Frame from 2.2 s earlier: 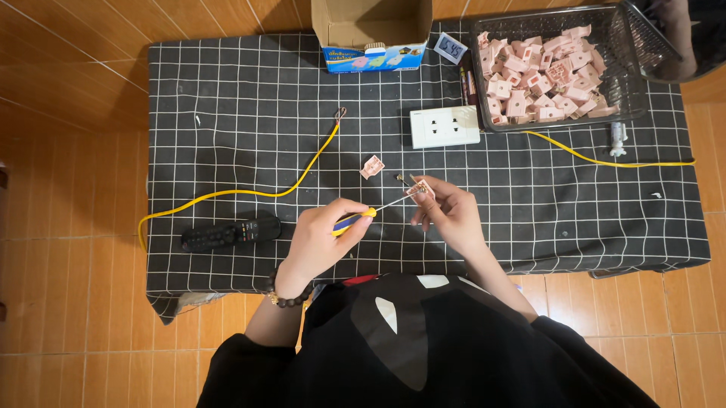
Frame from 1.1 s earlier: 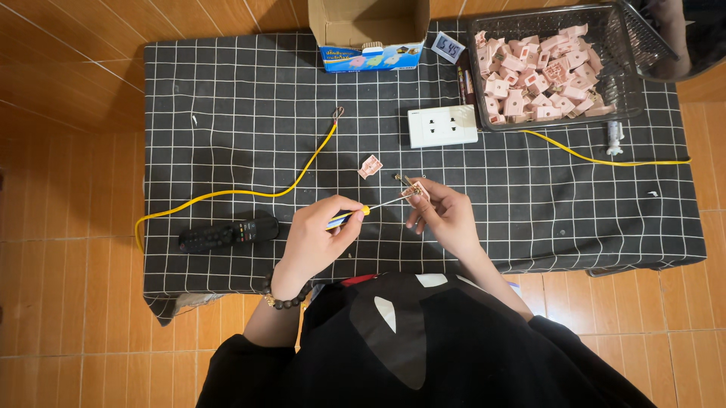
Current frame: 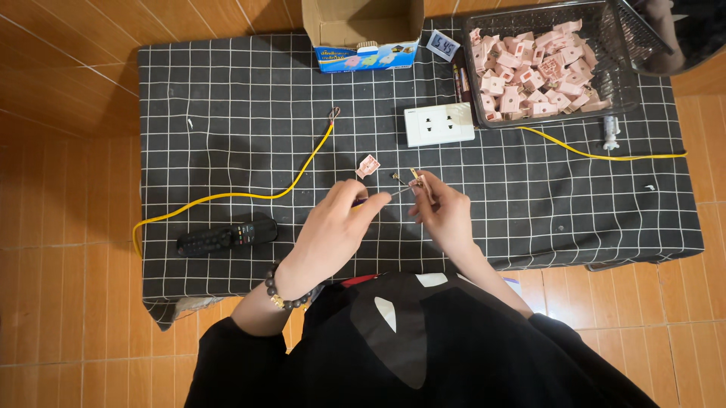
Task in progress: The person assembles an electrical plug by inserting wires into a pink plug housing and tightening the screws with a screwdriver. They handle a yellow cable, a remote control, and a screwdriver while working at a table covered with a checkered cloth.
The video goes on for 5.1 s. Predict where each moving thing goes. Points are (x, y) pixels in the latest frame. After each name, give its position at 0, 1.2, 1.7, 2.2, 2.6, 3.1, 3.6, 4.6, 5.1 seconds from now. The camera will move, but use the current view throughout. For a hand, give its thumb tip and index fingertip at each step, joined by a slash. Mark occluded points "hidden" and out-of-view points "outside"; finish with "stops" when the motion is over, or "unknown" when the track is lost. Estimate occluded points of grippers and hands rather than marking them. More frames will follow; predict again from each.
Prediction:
yellow and blue screwdriver: (368, 201) (368, 197) (377, 193) (370, 196) (385, 172) (401, 187) (387, 186) (389, 197) (390, 197)
pink plug body with prongs: (420, 185) (420, 184) (425, 177) (424, 180) (443, 168) (442, 168) (440, 171) (421, 194) (414, 197)
small metal terminal: (395, 176) (395, 176) (395, 176) (395, 176) (395, 176) (400, 173) (396, 180) (406, 193) hidden
left hand: (376, 211)/(382, 202) (382, 203)/(391, 185) (378, 205)/(398, 185) (375, 201)/(392, 176) (376, 183)/(388, 168) (397, 186)/(407, 177) (390, 186)/(395, 181) (395, 197)/(401, 190) (392, 195)/(399, 193)
right hand: (417, 190)/(417, 175) (416, 189)/(416, 172) (421, 181)/(422, 167) (422, 185)/(421, 170) (443, 167)/(442, 157) (443, 160)/(441, 150) (439, 166)/(434, 159) (413, 211)/(406, 181) (412, 209)/(403, 187)

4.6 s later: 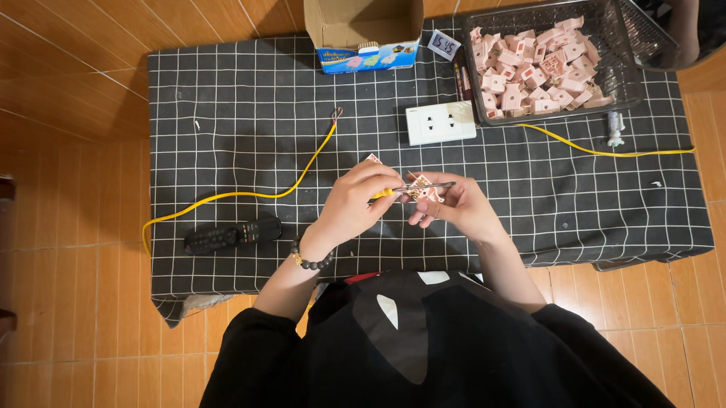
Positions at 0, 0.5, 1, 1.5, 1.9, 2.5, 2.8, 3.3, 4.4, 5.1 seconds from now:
yellow and blue screwdriver: (390, 193) (391, 193) (371, 189) (369, 214) (371, 211) (379, 206) (392, 200) (386, 198) (398, 193) (390, 187)
left hand: (396, 193)/(402, 186) (393, 191)/(400, 189) (376, 194)/(385, 171) (367, 223)/(372, 211) (374, 216)/(373, 207) (395, 208)/(395, 194) (397, 204)/(410, 193) (401, 199)/(404, 169) (401, 199)/(428, 177) (387, 192)/(418, 172)
right hand: (414, 206)/(407, 177) (413, 205)/(404, 184) (415, 196)/(408, 180) (418, 192)/(414, 176) (417, 193)/(414, 176) (415, 193)/(416, 175) (418, 193)/(416, 176) (420, 191)/(421, 174) stops

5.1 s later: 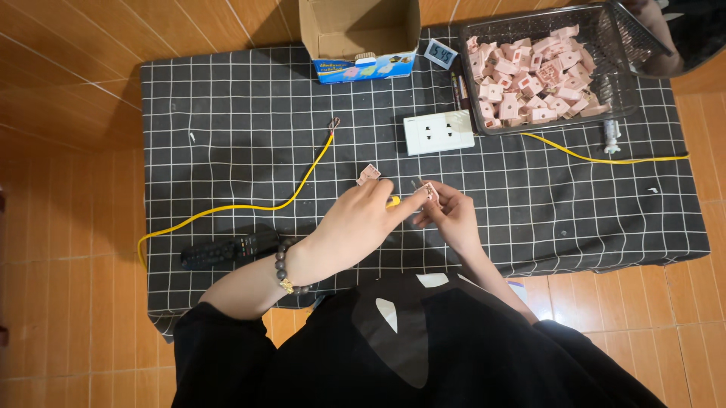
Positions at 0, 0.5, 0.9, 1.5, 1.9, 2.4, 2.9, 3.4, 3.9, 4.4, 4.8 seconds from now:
yellow and blue screwdriver: (392, 202) (392, 201) (396, 209) (377, 196) (383, 223) stops
pink plug body with prongs: (428, 193) (419, 199) (414, 200) (447, 179) (460, 180) (434, 179) (425, 184) (415, 196) (413, 196) (463, 185) (457, 190)
pink plug cover: (369, 175) (369, 175) (369, 175) (369, 175) (369, 175) (370, 179) (366, 183) (413, 199) (412, 198) (464, 187) (458, 192)
left hand: (389, 206)/(420, 187) (410, 208)/(415, 170) (402, 214)/(424, 191) (370, 203)/(376, 187) (384, 207)/(383, 203) (363, 179)/(367, 165) (367, 196)/(372, 178) (413, 213)/(415, 195) (414, 215)/(417, 201) (371, 200)/(375, 193) (384, 178)/(384, 169)
right hand: (422, 199)/(420, 183) (417, 205)/(413, 189) (416, 206)/(410, 193) (445, 183)/(443, 169) (470, 175)/(451, 169) (444, 185)/(428, 167) (436, 191)/(420, 169) (424, 198)/(409, 180) (411, 208)/(405, 184) (464, 186)/(454, 178) (455, 192)/(448, 183)

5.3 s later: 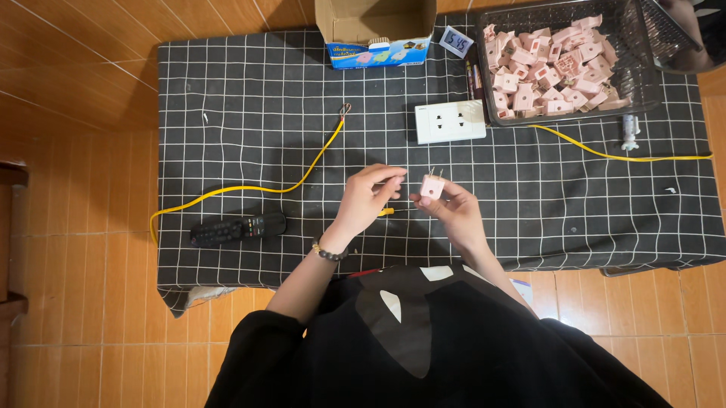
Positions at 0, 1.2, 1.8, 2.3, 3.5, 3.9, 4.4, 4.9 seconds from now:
yellow and blue screwdriver: (388, 211) hidden hidden hidden (363, 214) (375, 226) (382, 222) (393, 209)
pink plug body with prongs: (431, 188) (426, 195) (467, 184) (427, 188) (422, 192) stops
pink plug cover: (431, 188) (425, 195) (467, 184) (428, 188) (422, 191) stops
small screw: (405, 176) (419, 183) hidden hidden hidden hidden hidden hidden
tiny metal nut: hidden hidden (430, 167) (417, 190) hidden hidden hidden hidden
left hand: (400, 182)/(407, 173) (420, 190)/(419, 180) (440, 170)/(432, 175) (422, 187)/(431, 188) (361, 224)/(361, 211) (377, 232)/(372, 225) (389, 226)/(378, 220) (394, 217)/(392, 211)
right hand: (421, 200)/(425, 178) (417, 207)/(423, 184) (463, 187)/(465, 175) (424, 196)/(427, 179) (413, 200)/(417, 194) (413, 204)/(419, 197) (411, 203)/(426, 197) (411, 206)/(426, 203)

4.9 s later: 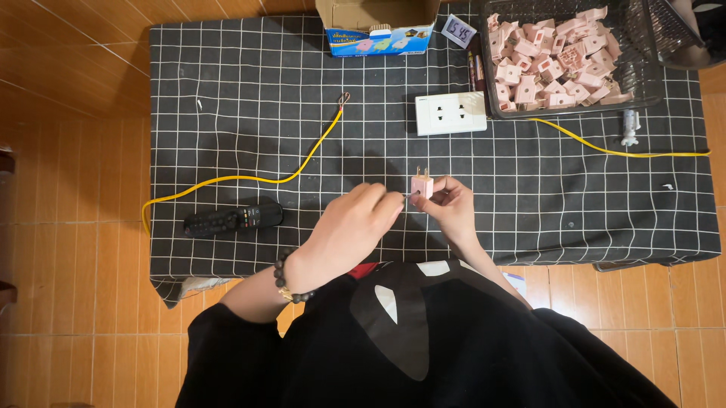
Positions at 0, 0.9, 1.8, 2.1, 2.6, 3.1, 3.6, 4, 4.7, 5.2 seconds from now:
yellow and blue screwdriver: (392, 202) (391, 195) (401, 192) (396, 194) (397, 195) (396, 197) (402, 196) (348, 179) (333, 220) (334, 219)
pink plug body with prongs: (422, 187) (427, 186) (428, 184) (426, 185) (428, 184) (427, 185) (430, 185) (435, 154) outside outside
pink plug cover: (421, 187) (426, 186) (427, 184) (425, 185) (427, 184) (426, 185) (429, 185) (435, 154) outside outside
left hand: (395, 209)/(392, 204) (405, 205)/(411, 181) (410, 195)/(408, 166) (405, 196)/(417, 164) (409, 199)/(416, 167) (405, 200)/(417, 178) (399, 202)/(423, 195) (344, 187)/(350, 170) (331, 228)/(333, 218) (330, 229)/(332, 219)
right hand: (410, 199)/(425, 196) (416, 197)/(433, 196) (418, 196)/(434, 193) (416, 197)/(431, 194) (417, 196)/(432, 193) (416, 198)/(431, 195) (419, 195)/(433, 192) (428, 168)/(439, 151) outside (332, 7)/(342, 7)

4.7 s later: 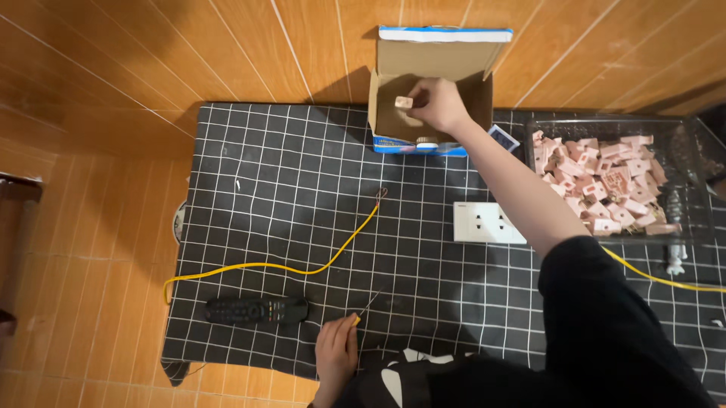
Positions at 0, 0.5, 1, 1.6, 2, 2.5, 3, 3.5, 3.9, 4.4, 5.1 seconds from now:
pink plug body with prongs: (404, 103) (387, 105) (377, 140) stops
pink plug cover: (404, 103) (387, 105) (377, 140) stops
blue cardboard box: (431, 108) (431, 108) (431, 108) (433, 104) (426, 107) (435, 123) (429, 145) (417, 132) stops
left hand: (353, 327)/(355, 316) (352, 328)/(355, 316) (350, 327)/(351, 316) (357, 324)/(358, 315) (396, 260)/(408, 251) (377, 117)/(389, 52) (379, 148)/(389, 98) (363, 132)/(377, 79) (360, 137)/(365, 76) (319, 242)/(308, 215) (313, 314)/(279, 305)
right hand: (391, 107)/(400, 98) (377, 107)/(387, 109) (385, 138)/(394, 127) (474, 93)/(503, 81) (474, 108)/(486, 84) (483, 130)/(503, 78) (480, 150)/(484, 107) (471, 129)/(466, 89) (457, 135)/(490, 84) (491, 208)/(545, 175) (475, 317)/(494, 292)

